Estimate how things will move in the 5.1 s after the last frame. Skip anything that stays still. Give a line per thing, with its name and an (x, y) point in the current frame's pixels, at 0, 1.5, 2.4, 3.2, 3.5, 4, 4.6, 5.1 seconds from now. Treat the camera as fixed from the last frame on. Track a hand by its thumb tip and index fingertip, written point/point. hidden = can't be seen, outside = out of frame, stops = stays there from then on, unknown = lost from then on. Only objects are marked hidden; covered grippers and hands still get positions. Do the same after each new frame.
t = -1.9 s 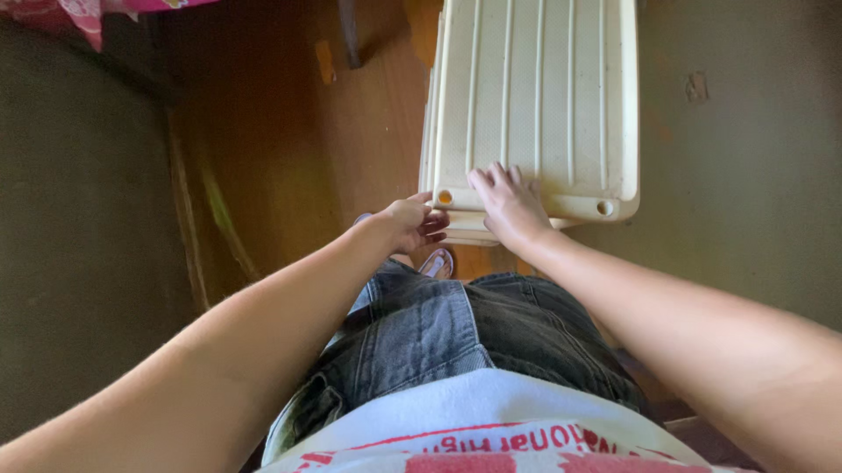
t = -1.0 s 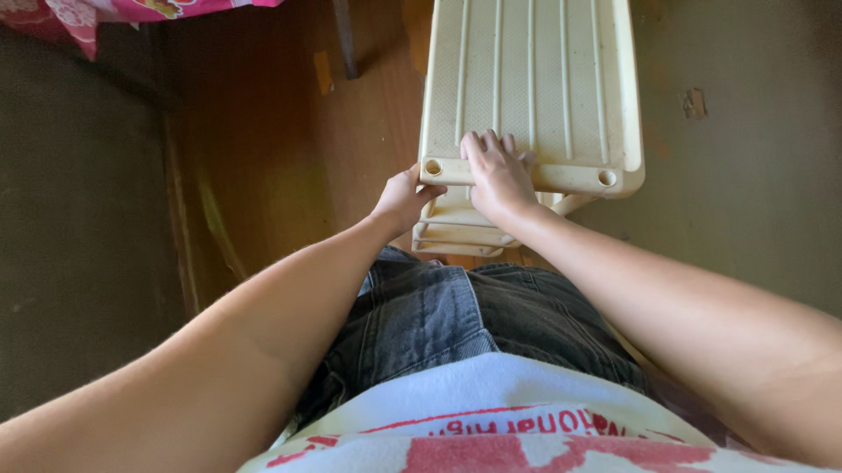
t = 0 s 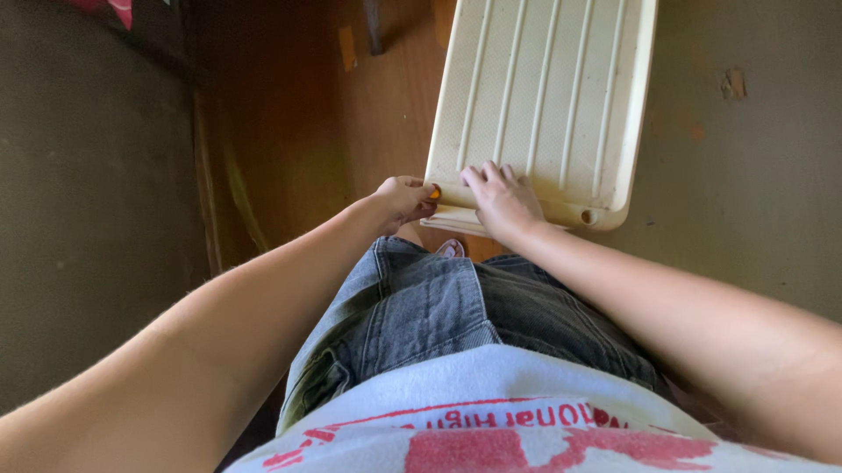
cream ribbed plastic shelf tray: (542, 95) (536, 95) (487, 115) (546, 62) (541, 68) (523, 63) (544, 67) (547, 70)
cream plastic tiered rack: (454, 221) (439, 225) (488, 229) (423, 144) (431, 133) (434, 149) (430, 127) (436, 128)
left hand: (435, 187)/(434, 189) (444, 199)/(427, 208) (430, 226)/(421, 238) (451, 161)/(467, 186) (465, 174)/(476, 176) (466, 183)/(474, 183) (470, 169)/(468, 167) (475, 173)/(476, 171)
right hand: (486, 205)/(468, 183) (482, 193)/(465, 206) (455, 240)/(445, 236) (497, 146)/(472, 154) (498, 153)/(479, 168) (498, 150)/(486, 163) (503, 145)/(492, 156) (505, 151)/(493, 161)

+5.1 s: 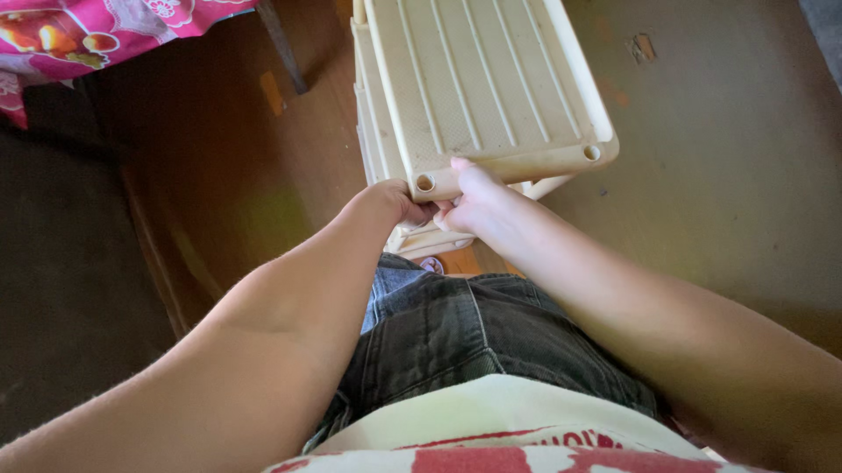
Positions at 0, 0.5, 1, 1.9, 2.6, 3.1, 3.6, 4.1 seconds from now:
cream ribbed plastic shelf tray: (480, 72) (496, 90) (469, 83) (432, 114) (429, 112) (461, 137) (501, 161) (504, 180)
cream plastic tiered rack: (382, 147) (386, 139) (368, 144) (370, 206) (362, 199) (446, 250) (482, 267) (467, 282)
left hand: (431, 184)/(431, 182) (408, 191)/(414, 191) (396, 187)/(400, 197) (378, 167)/(377, 166) (409, 199)/(412, 204) (413, 186)/(422, 196) (370, 219)/(375, 225) (358, 252)/(352, 262)
right hand: (455, 160)/(445, 172) (461, 164)/(442, 176) (438, 175)/(419, 198) (461, 231)/(444, 234) (468, 247)/(462, 244) (567, 245)/(563, 241) (638, 239)/(659, 223) (553, 258)/(539, 263)

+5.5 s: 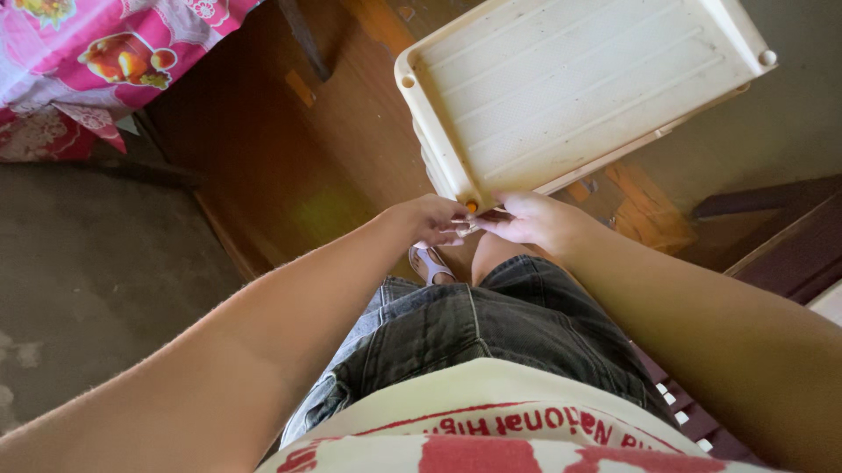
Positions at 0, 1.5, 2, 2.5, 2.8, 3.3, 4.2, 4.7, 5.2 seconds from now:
cream ribbed plastic shelf tray: (579, 85) (579, 77) (579, 72) (578, 73) (576, 71) (568, 85) (575, 95) (554, 101) (571, 82)
cream plastic tiered rack: (566, 177) (591, 167) (602, 169) (579, 169) (574, 168) (587, 170) (588, 170) (500, 226) (536, 208)
left hand: (472, 213)/(473, 212) (453, 212)/(465, 216) (469, 195)/(479, 201) (467, 201)/(476, 204) (468, 199)/(477, 204) (479, 203)/(489, 213) (440, 121)/(439, 131) (476, 172)/(471, 175) (447, 146)/(450, 160)
right hand: (485, 196)/(477, 196) (478, 195)/(467, 209) (480, 188)/(479, 203) (482, 189)/(480, 203) (480, 180)/(470, 198) (492, 174)/(482, 196) (506, 210)/(483, 203) (582, 210)/(561, 208) (642, 183)/(617, 185)

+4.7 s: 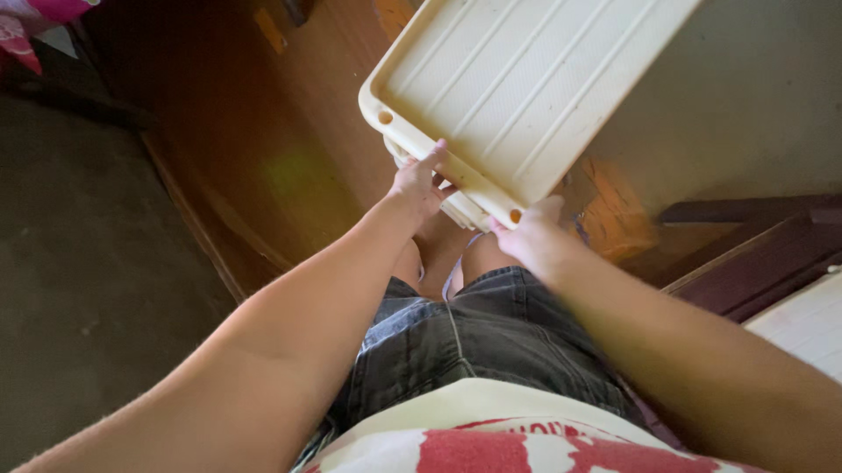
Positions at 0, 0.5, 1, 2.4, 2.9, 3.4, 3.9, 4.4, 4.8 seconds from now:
cream ribbed plastic shelf tray: (533, 72) (554, 53) (546, 60) (495, 84) (491, 94) (501, 94) (518, 112) (482, 106) (457, 117)
cream plastic tiered rack: (454, 204) (496, 188) (492, 187) (519, 187) (514, 192) (521, 187) (531, 203) stops
left hand: (441, 142)/(436, 145) (414, 110)/(416, 127) (431, 142)/(430, 151) (448, 174)/(456, 176) (454, 177)/(461, 180) (448, 141)/(459, 136) (476, 195)/(487, 184) (392, 120)/(436, 129) (328, 83)/(382, 84)
right hand: (548, 196)/(527, 192) (612, 174)/(588, 173) (564, 175)/(554, 185) (464, 162)/(461, 174) (463, 166)/(458, 179) (477, 156)/(466, 162) (502, 163)/(494, 161) (490, 175)/(486, 175) (499, 214)/(484, 204)

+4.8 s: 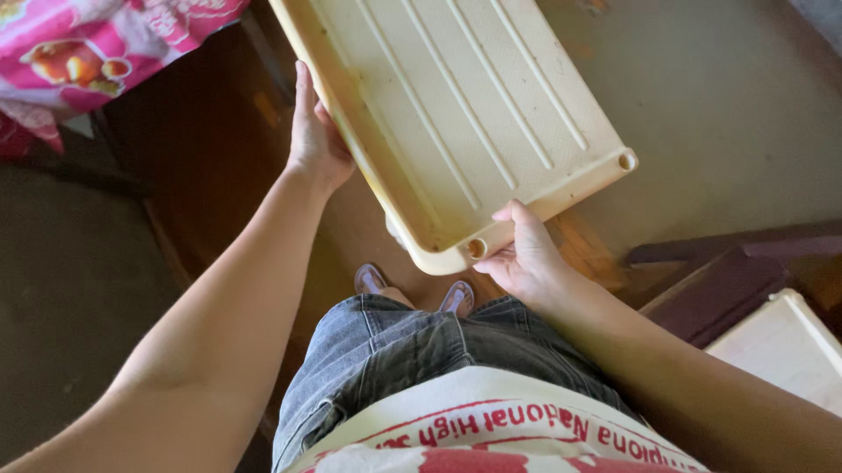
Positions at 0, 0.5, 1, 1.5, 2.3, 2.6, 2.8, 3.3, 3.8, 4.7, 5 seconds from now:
cream ribbed plastic shelf tray: (445, 105) (555, 150) (626, 195) (663, 229) (658, 189) (682, 200) (687, 201) (703, 209) (678, 217) (685, 174) (685, 174)
left hand: (297, 68)/(361, 77) (460, 93)/(468, 98) (544, 112)/(557, 121) (549, 98)/(550, 103) (555, 83)/(562, 98) (571, 102)/(575, 123) (592, 107)/(590, 123) (632, 120)/(628, 127) (627, 158)/(623, 163) (650, 165)/(660, 171) (680, 180)/(691, 187)
right hand: (499, 214)/(481, 207) (586, 305)/(579, 289) (620, 381)/(623, 353) (639, 415)/(642, 382) (627, 375)/(638, 395) (595, 388)/(608, 426) (609, 378)/(626, 403) (650, 307)/(665, 322) (637, 284)/(645, 296) (675, 240)/(686, 236) (727, 239)/(732, 225)

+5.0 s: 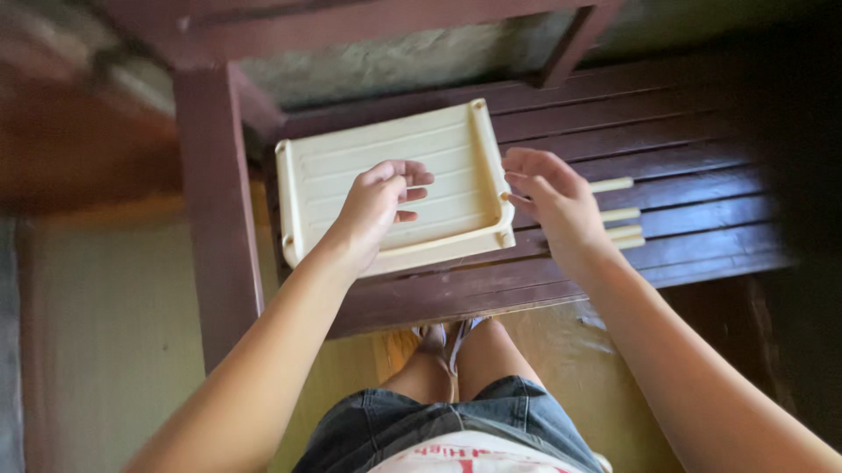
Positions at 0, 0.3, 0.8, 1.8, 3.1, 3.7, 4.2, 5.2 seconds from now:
cream plastic rod: hidden hidden hidden outside outside outside outside (363, 461)
left hand: (402, 184)/(424, 175) (387, 302)/(416, 273) outside unknown
right hand: (523, 181)/(511, 158) (575, 252)/(531, 218) outside unknown

